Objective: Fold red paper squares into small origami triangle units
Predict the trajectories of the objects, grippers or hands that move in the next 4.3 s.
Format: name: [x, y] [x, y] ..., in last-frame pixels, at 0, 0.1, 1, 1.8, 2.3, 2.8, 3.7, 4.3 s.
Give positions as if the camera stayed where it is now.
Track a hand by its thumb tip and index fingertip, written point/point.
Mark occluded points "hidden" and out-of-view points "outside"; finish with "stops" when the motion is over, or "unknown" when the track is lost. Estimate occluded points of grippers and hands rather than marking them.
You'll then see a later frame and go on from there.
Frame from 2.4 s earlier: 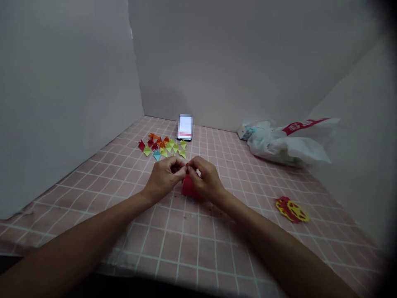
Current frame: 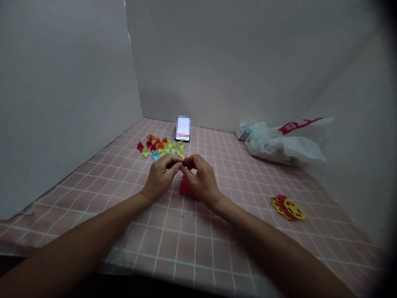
small folded red origami unit: [183, 165] [184, 162] [182, 164] [183, 165] [182, 166] [178, 167] [171, 169] [179, 170]
left hand: [182, 163]/[184, 164] [182, 164]/[185, 163] [184, 166]/[182, 161] [183, 166]/[183, 165] [184, 167]/[184, 166] [176, 167]/[178, 167] [170, 169]/[173, 172] [178, 168]/[180, 169]
right hand: [184, 168]/[186, 167] [185, 166]/[187, 166] [186, 164]/[191, 167] [184, 163]/[188, 166] [188, 164]/[191, 166] [192, 161]/[195, 163] [194, 161]/[196, 163] [186, 167]/[184, 170]

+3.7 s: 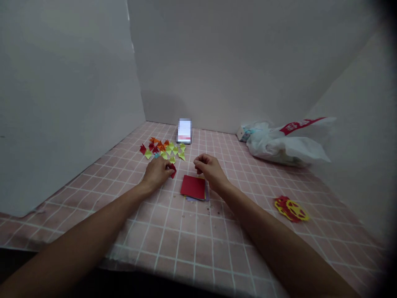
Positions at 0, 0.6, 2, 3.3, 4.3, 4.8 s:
small folded red origami unit: [172, 171] [180, 171] [183, 172] [183, 171] [171, 169] [162, 159]
left hand: [172, 171]/[174, 173] [179, 169]/[181, 170] [182, 170]/[182, 173] [181, 171]/[181, 174] [168, 168]/[170, 170] [159, 157]/[161, 157]
right hand: [194, 162]/[196, 164] [186, 168]/[185, 171] [184, 169]/[187, 172] [184, 169]/[188, 172] [191, 164]/[193, 167] [193, 164]/[193, 167]

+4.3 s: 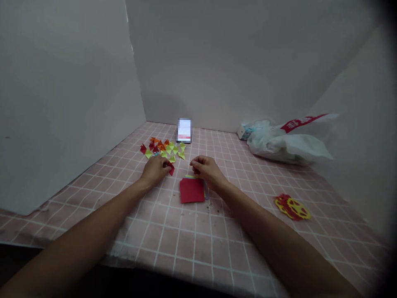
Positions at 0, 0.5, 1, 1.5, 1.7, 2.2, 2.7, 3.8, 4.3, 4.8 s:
small folded red origami unit: [171, 168] [162, 158] [139, 156] [138, 155] stops
left hand: [168, 167]/[170, 169] [159, 156]/[161, 156] [137, 157]/[138, 155] [137, 157]/[137, 154] [137, 157]/[137, 154] [137, 156]/[138, 154] [137, 155]/[139, 152] [187, 206]/[194, 187] [187, 209]/[195, 186] [188, 199]/[197, 187]
right hand: [190, 162]/[192, 166] [192, 163]/[193, 166] [192, 163]/[193, 166] [193, 164]/[193, 167] [193, 164]/[193, 168] [192, 165]/[192, 169] [193, 165]/[193, 169] [194, 171]/[195, 173] [198, 203]/[193, 186] [200, 199]/[191, 188]

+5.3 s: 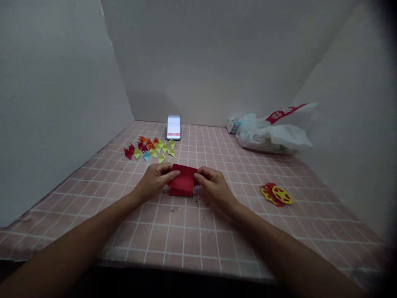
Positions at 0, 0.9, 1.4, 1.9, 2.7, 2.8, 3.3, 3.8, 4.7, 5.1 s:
flat red paper square: [184, 177] [188, 177] [190, 175] [190, 174] [195, 197] [195, 197] [194, 205] [192, 190] [183, 194] [183, 194]
red origami paper square: [184, 178] [186, 178] [178, 177] [178, 172] [175, 162] [174, 162] [173, 161] [172, 160] [185, 180] [187, 181]
left hand: [180, 172]/[179, 177] [181, 173]/[179, 174] [181, 172]/[182, 173] [182, 175]/[181, 174] [169, 162]/[166, 164] [167, 161]/[164, 163] [167, 161]/[165, 162] [167, 160]/[163, 162] [177, 174]/[177, 173] [174, 176]/[178, 177]
right hand: [193, 175]/[194, 182] [194, 176]/[194, 179] [193, 174]/[192, 173] [192, 173]/[190, 174] [193, 173]/[192, 173] [189, 180]/[190, 178] [198, 194]/[203, 194] [195, 187]/[200, 191] [195, 179]/[192, 175] [197, 181]/[195, 178]

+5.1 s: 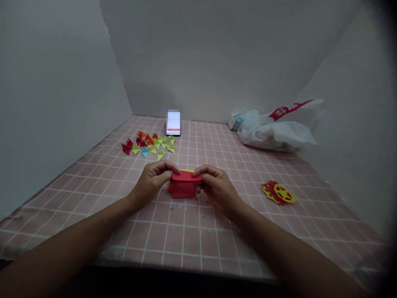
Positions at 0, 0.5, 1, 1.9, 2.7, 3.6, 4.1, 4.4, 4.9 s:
left hand: [173, 173]/[178, 174] [177, 173]/[177, 176] [179, 172]/[176, 171] [182, 176]/[181, 179] [184, 178]/[181, 183] [183, 177]/[179, 184] [185, 186]/[186, 190] [188, 182]/[181, 196] [185, 179]/[182, 188]
right hand: [197, 179]/[195, 176] [198, 182]/[197, 180] [194, 183]/[184, 171] [191, 177]/[188, 180] [190, 177]/[189, 183] [187, 179]/[187, 183] [189, 180]/[191, 191] [191, 176]/[192, 185] [193, 171]/[196, 181]

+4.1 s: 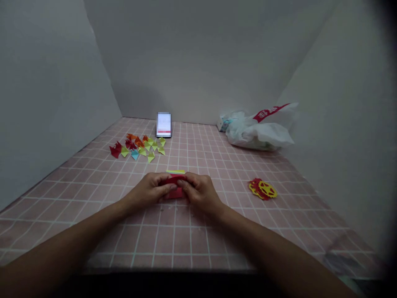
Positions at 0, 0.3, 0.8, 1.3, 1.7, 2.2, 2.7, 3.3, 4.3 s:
red origami paper square: [174, 180] [176, 180] [176, 179] [175, 176] [174, 178] [170, 178] [170, 176] [167, 175] [173, 181]
left hand: [175, 187]/[176, 191] [177, 183]/[171, 197] [175, 180]/[172, 189] [174, 177]/[170, 186] [175, 180]/[172, 184] [172, 175]/[168, 179] [172, 175]/[166, 181] [170, 174]/[166, 175] [175, 181]/[173, 180]
right hand: [178, 181]/[181, 192] [180, 177]/[182, 186] [182, 172]/[185, 181] [177, 177]/[181, 179] [175, 180]/[177, 184] [172, 184]/[176, 194] [179, 184]/[177, 186] [179, 182]/[176, 187] [182, 179]/[184, 181]

